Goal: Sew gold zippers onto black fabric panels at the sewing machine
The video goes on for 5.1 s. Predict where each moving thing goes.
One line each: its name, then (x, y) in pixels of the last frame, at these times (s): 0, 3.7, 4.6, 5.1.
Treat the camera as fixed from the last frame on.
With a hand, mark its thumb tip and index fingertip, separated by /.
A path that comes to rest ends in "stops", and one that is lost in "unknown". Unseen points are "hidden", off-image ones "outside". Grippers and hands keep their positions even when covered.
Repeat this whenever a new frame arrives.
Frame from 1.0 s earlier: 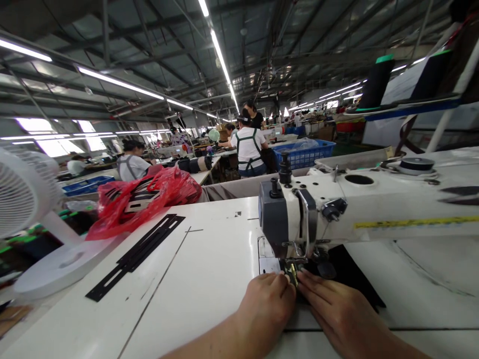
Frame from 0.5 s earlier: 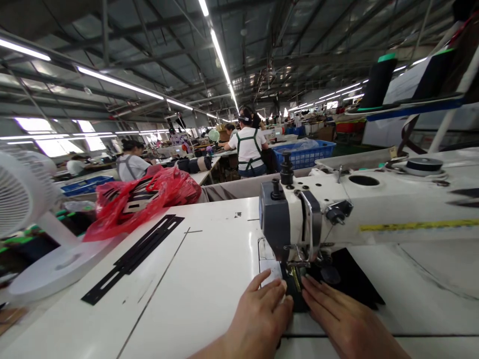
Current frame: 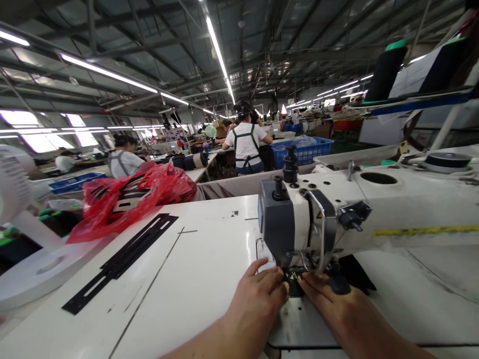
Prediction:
black fabric panel with gold zipper: (338, 272) (366, 352) (372, 314) (376, 313)
left hand: (290, 290)/(290, 290) (286, 303)/(291, 292) (291, 295)/(291, 292) (289, 291)/(290, 291)

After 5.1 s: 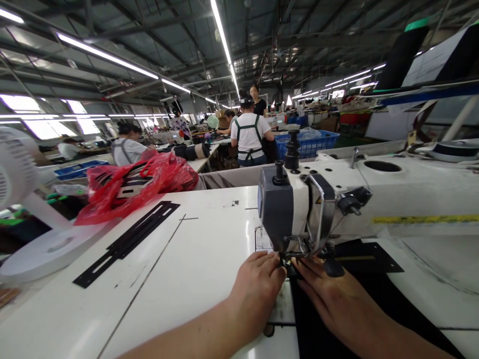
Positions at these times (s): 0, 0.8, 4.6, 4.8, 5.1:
black slotted zipper trim strip: (103, 261) (103, 261) hidden (213, 300) (213, 300)

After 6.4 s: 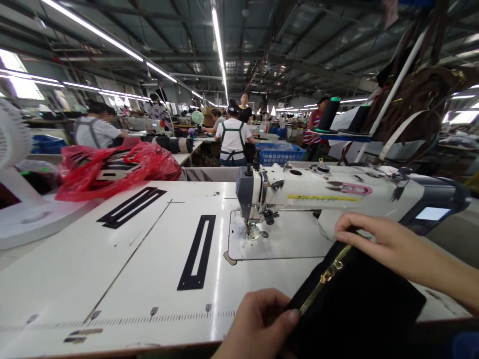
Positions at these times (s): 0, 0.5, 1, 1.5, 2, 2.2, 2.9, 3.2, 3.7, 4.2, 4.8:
black fabric panel with gold zipper: (356, 299) (310, 303) (297, 294) (295, 282) (299, 282) (299, 281) (297, 282) (292, 279) (292, 278) (295, 287) (292, 270)
black slotted zipper trim strip: (198, 250) (198, 250) (198, 250) (198, 250) (198, 250) (198, 250) (216, 285) (218, 289) (207, 292) (216, 295) (262, 278)
right hand: (329, 239)/(333, 245) (272, 256)/(270, 256) (258, 244)/(253, 242) (276, 274)/(272, 245) (264, 290)/(264, 252) (262, 298)/(265, 252) (275, 269)/(267, 247) (270, 269)/(262, 248) (266, 271)/(261, 247) (266, 279)/(261, 253) (272, 278)/(261, 247)

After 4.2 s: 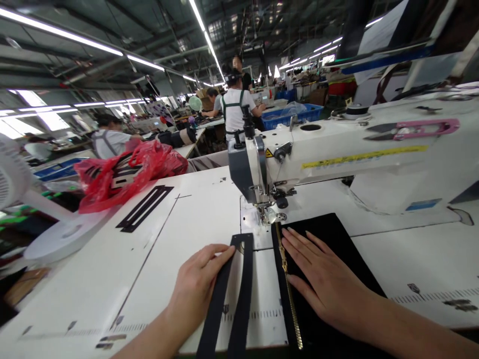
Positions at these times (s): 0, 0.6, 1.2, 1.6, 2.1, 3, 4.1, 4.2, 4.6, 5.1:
black fabric panel with gold zipper: (329, 279) (322, 259) (327, 251) (325, 249) (326, 251) (317, 239) (306, 227) (304, 227) (305, 227) (308, 229)
black slotted zipper trim strip: (232, 294) (285, 266) (284, 260) (276, 250) (275, 254) (278, 251) (270, 238) stops
left hand: (222, 262)/(237, 247) (274, 247)/(282, 235) (270, 248)/(280, 236) (274, 246)/(284, 227) (271, 247)/(277, 234) (272, 241)/(277, 232) (266, 230)/(270, 223) stops
right hand: (290, 271)/(279, 239) (297, 268)/(278, 235) (287, 255)/(274, 226) (280, 254)/(268, 225) (283, 253)/(272, 225) (294, 259)/(271, 233) (288, 244)/(263, 219) stops

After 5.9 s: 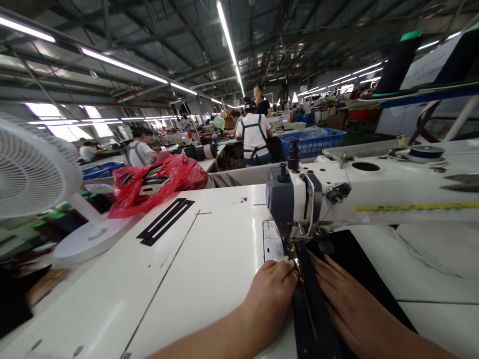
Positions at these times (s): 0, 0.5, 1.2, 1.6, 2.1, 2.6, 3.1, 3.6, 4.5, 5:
black fabric panel with gold zipper: (348, 284) (344, 281) (345, 280) (345, 274) (345, 274) (344, 266) (342, 269) stops
black slotted zipper trim strip: (307, 297) (305, 289) (307, 288) (309, 288) (305, 284) (302, 273) stops
left hand: (297, 282)/(303, 276) (288, 276)/(295, 273) (285, 277)/(296, 272) (298, 285)/(301, 277) (300, 286)/(302, 281) (298, 272)/(297, 274) (298, 277)/(300, 270) (300, 278)/(304, 270) (295, 284)/(302, 272) (292, 288)/(302, 273)
right hand: (323, 294)/(299, 263) (304, 263)/(295, 255) (297, 256)/(297, 263) (317, 290)/(300, 272) (319, 292)/(297, 268) (312, 272)/(292, 261) (311, 253)/(302, 253) (305, 253)/(302, 256) (306, 246)/(307, 254) (316, 264)/(310, 263)

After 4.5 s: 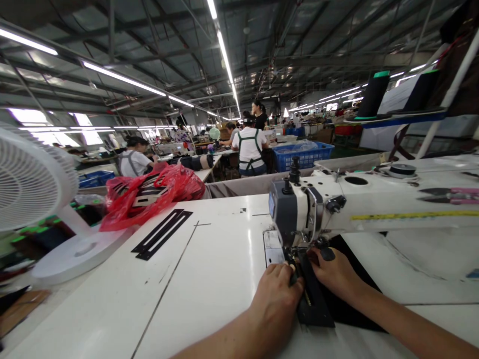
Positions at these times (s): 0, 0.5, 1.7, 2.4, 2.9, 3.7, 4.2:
black fabric panel with gold zipper: (341, 279) (341, 277) (335, 260) (332, 257) (330, 255) stops
black slotted zipper trim strip: (308, 284) (307, 285) (301, 266) (300, 262) stops
left hand: (298, 295)/(305, 281) (296, 298)/(305, 282) (296, 278)/(300, 276) (296, 274)/(294, 279) (292, 274)/(293, 273) stops
right hand: (307, 256)/(307, 264) (318, 273)/(311, 273) (324, 280)/(306, 282) (317, 273)/(301, 277) (314, 265)/(305, 271) (316, 263)/(303, 264) (315, 263)/(304, 266)

